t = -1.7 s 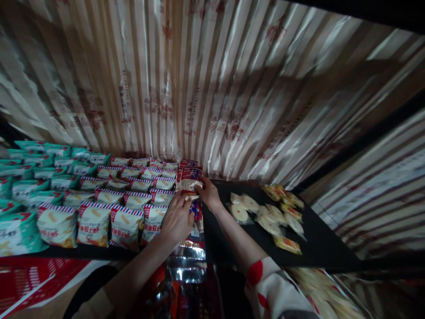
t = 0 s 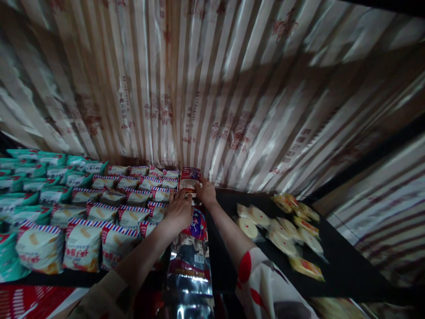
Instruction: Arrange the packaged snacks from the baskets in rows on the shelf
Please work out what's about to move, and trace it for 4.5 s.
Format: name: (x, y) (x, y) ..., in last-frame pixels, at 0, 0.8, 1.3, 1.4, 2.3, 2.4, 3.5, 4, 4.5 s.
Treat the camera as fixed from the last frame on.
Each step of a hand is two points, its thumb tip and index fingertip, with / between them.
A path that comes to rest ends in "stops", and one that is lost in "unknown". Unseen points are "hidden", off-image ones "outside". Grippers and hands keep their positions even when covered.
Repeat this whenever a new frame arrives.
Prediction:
left hand: (191, 206)/(192, 197) (193, 200)/(193, 195) (197, 212)/(200, 205) (200, 239)/(207, 232) unknown
right hand: (197, 184)/(198, 180) (197, 182)/(198, 180) (210, 191)/(209, 186) (221, 207)/(221, 200) outside unknown

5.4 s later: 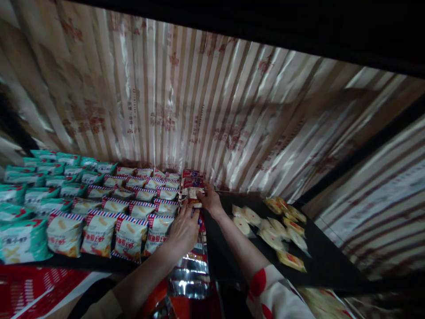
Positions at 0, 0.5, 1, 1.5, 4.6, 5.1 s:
red and silver snack packet: (193, 191) (192, 186) (190, 185) (191, 186) (191, 180) (191, 180)
left hand: (196, 224)/(200, 209) (195, 220)/(197, 208) (195, 219)/(197, 207) (195, 199)/(192, 194) unknown
right hand: (199, 192)/(202, 184) (197, 193)/(199, 187) (197, 192)/(199, 194) (208, 198)/(203, 197) outside outside

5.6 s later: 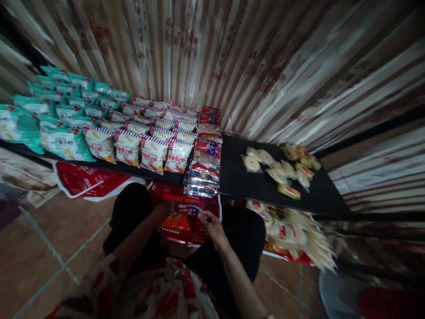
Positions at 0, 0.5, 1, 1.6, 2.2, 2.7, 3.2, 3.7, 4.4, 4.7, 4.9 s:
red and silver snack packet: (190, 220) (206, 238) (256, 218) (240, 136) (219, 127) (219, 128) (221, 125) (225, 127) stops
red and silver snack packet: (207, 153) (207, 153) (207, 153) (207, 153) (207, 153) (207, 153) (207, 153) (207, 153) (220, 165) stops
right hand: (198, 213)/(200, 216) (214, 228)/(216, 236) (240, 214)/(232, 200) (238, 137)/(235, 140) (222, 136)/(220, 134) (223, 138)/(226, 131) (214, 137)/(211, 133) (231, 154)/(229, 150) (224, 170)/(223, 166) stops

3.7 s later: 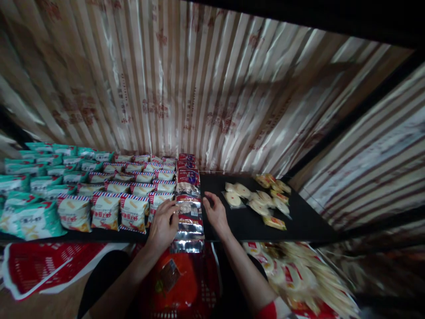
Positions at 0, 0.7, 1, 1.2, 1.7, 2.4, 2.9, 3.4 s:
red and silver snack packet: (189, 211) (191, 215) (192, 216) (192, 215) (193, 224) (218, 252) (192, 203) (190, 202)
left hand: (174, 212)/(181, 209) (177, 218)/(183, 212) (183, 212)/(189, 205) (189, 204)/(192, 197) (188, 202)/(192, 199) (186, 212)/(188, 208) (183, 201)/(180, 189) (183, 203)/(183, 197)
right hand: (206, 198)/(205, 194) (202, 217)/(202, 212) (201, 217)/(199, 212) (200, 218)/(199, 212) (204, 238)/(203, 228) (239, 266)/(233, 248) (205, 218)/(202, 210) (201, 214)/(200, 208)

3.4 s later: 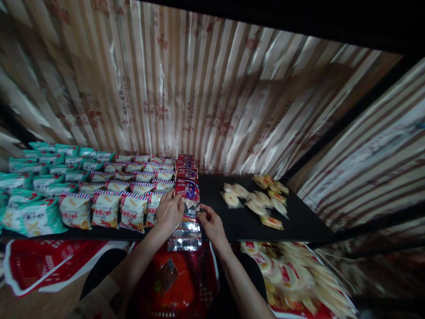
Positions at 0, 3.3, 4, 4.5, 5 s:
orange snack packet: (169, 277) hidden hidden (184, 287) (181, 298)
left hand: (181, 202)/(181, 196) (160, 242)/(163, 243) unknown

